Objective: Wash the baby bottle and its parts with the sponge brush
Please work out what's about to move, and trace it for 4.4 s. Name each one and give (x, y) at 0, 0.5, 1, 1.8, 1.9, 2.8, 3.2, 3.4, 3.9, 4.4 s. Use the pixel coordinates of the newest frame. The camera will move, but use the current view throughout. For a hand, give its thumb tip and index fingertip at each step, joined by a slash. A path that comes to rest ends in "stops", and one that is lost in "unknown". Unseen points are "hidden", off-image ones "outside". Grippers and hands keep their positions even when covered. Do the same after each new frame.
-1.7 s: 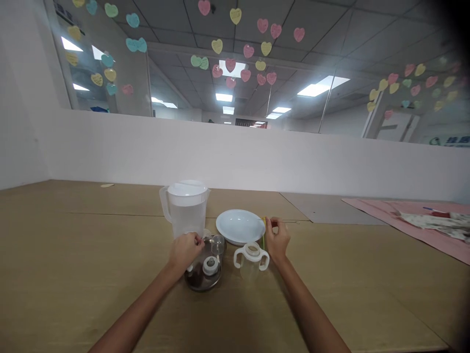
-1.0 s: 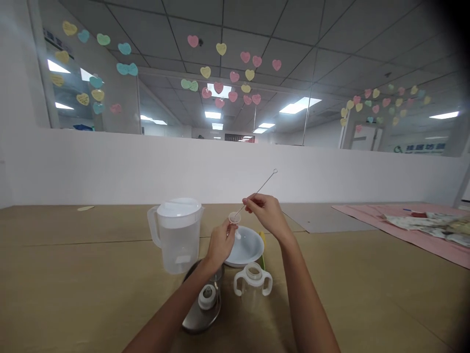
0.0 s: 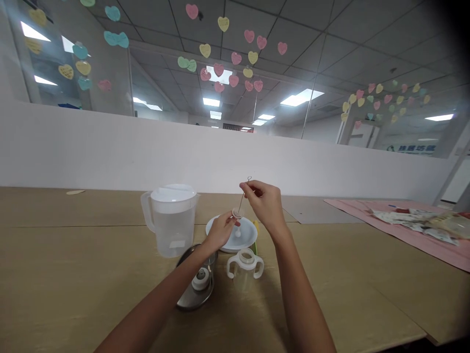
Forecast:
thin wire straw brush: (242, 201) (237, 205) (237, 208) hidden hidden (246, 202) (259, 187) (252, 201) (239, 228) (233, 236)
clear bottle straw with round disc: (236, 217) (237, 219) (233, 214) (228, 208) (229, 208) (237, 212) (231, 212) (228, 209) (232, 211) (230, 216)
left hand: (236, 217)/(241, 219) (237, 218)/(242, 222) (235, 214)/(240, 218) (231, 208)/(236, 210) (231, 209)/(236, 211) (236, 212)/(238, 221) (229, 214)/(233, 219) (227, 211)/(229, 219) (229, 215)/(232, 216) (230, 223)/(230, 227)
right hand: (244, 184)/(241, 194) (239, 189)/(240, 203) (235, 202)/(242, 215) (233, 201)/(231, 204) (233, 200)/(231, 203) (253, 182)/(250, 187) (291, 170)/(286, 172) (268, 186)/(267, 188) (248, 219)/(247, 215) (232, 222)/(229, 219)

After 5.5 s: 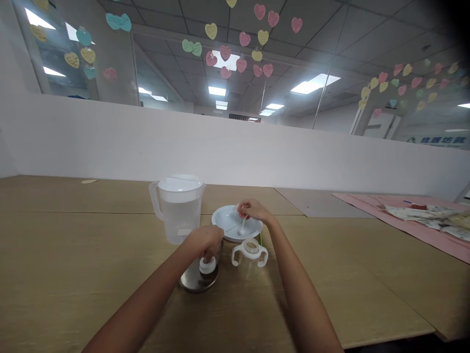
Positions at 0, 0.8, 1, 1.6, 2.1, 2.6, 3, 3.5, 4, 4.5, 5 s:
clear bottle straw with round disc: (243, 216) (247, 207) (249, 215) (252, 246) stops
white collar ring with nipple: (208, 265) (226, 209) (226, 206) (234, 202) (235, 201) (236, 198) (233, 197) (231, 197) (231, 196) stops
left hand: (207, 260)/(212, 259) (223, 202)/(233, 207) (223, 199)/(233, 202) (230, 199)/(234, 192) (233, 201)/(237, 195) (236, 193)/(239, 191) (235, 192)/(238, 189) (233, 192)/(236, 189) (232, 191)/(232, 187) (228, 188)/(227, 181) (228, 187)/(226, 180)
right hand: (239, 212)/(238, 214) (249, 214)/(249, 209) (249, 222)/(241, 210) (242, 225)/(238, 213) (236, 199)/(233, 195) (236, 196)/(238, 195) (233, 195)/(235, 194) (234, 195)/(235, 194) (231, 192)/(232, 192) (232, 196)/(234, 199) (232, 187)/(231, 186)

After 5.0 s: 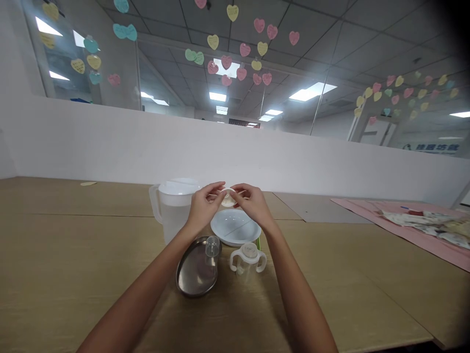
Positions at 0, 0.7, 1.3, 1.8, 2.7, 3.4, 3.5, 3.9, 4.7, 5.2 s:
left hand: (227, 191)/(225, 184) (229, 193)/(225, 187) (226, 195)/(221, 195) (227, 192)/(224, 188) (225, 192)/(219, 191) (222, 190)/(225, 186) (222, 190)/(225, 186) (224, 189)/(228, 190) (222, 191)/(223, 193) (224, 193)/(223, 194)
right hand: (230, 191)/(230, 191) (229, 192)/(229, 193) (228, 194)/(229, 197) (228, 191)/(228, 192) (226, 191)/(224, 191) (227, 190)/(227, 190) (227, 190)/(227, 190) (227, 189)/(223, 185) (224, 191)/(220, 191) (225, 193)/(222, 192)

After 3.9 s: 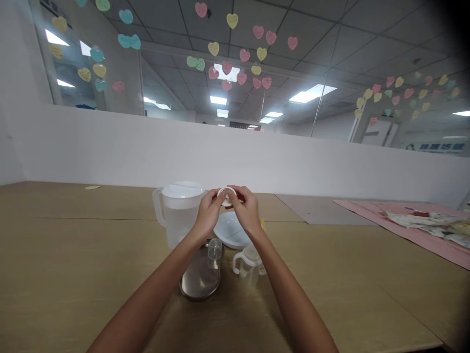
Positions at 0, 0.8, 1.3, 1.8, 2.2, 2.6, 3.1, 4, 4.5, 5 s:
white collar ring with nipple: (227, 196) (225, 200) (225, 200) (225, 201) (221, 195) (224, 193) (226, 192) (260, 230) (251, 252) (251, 249)
left hand: (227, 192)/(230, 193) (225, 194)/(225, 196) (227, 196)/(226, 197) (225, 197)/(225, 200) (221, 191)/(222, 191) (224, 189)/(229, 185) (229, 196)/(227, 184) (249, 267)/(244, 238) (252, 272)/(240, 244) (255, 271)/(245, 244)
right hand: (229, 192)/(225, 188) (227, 194)/(222, 194) (228, 196)/(225, 195) (227, 196)/(226, 199) (231, 191)/(226, 189) (228, 196)/(230, 187) (234, 190)/(230, 190) (268, 221)/(263, 217) (256, 251)/(258, 235) (259, 250)/(259, 234)

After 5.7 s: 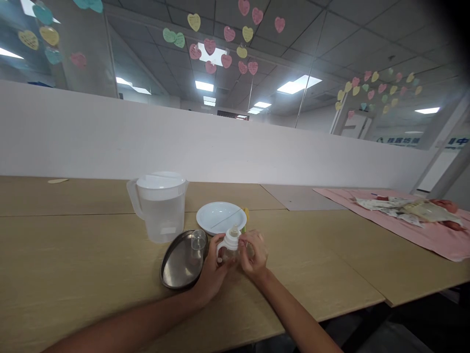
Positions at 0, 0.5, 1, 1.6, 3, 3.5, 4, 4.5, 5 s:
clear dome bottle cap: (198, 240) (198, 240) (198, 240) (198, 240) (199, 235) (222, 222) (232, 233) stops
left hand: (234, 255)/(226, 237) (235, 255)/(226, 233) (235, 255)/(226, 232) (233, 255)/(226, 234) (202, 240)/(198, 220) (223, 233)/(217, 215) (232, 238)/(237, 224) (231, 240)/(234, 224) (235, 255)/(237, 226)
right hand: (243, 245)/(239, 240) (244, 240)/(244, 227) (239, 238)/(236, 223) (231, 240)/(236, 230) (230, 241)/(235, 232) (229, 241)/(235, 231) (229, 243)/(238, 224) (229, 244)/(233, 228) (227, 244)/(232, 230)

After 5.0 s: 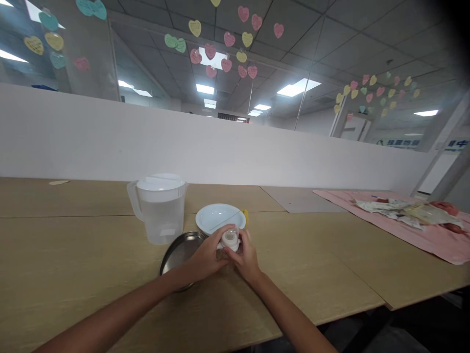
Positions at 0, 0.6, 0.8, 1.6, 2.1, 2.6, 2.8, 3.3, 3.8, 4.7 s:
clear dome bottle cap: (231, 235) (231, 235) (231, 236) (231, 235) (231, 232) (231, 233) (230, 233) (232, 234) (216, 215) (218, 228)
left hand: (234, 257)/(236, 228) (234, 258)/(237, 228) (234, 258)/(236, 228) (233, 257)/(236, 228) (232, 270)/(224, 212) (232, 252)/(225, 212) (233, 244)/(234, 224) (233, 246)/(233, 226) (215, 223)/(216, 206) (218, 229)/(225, 226)

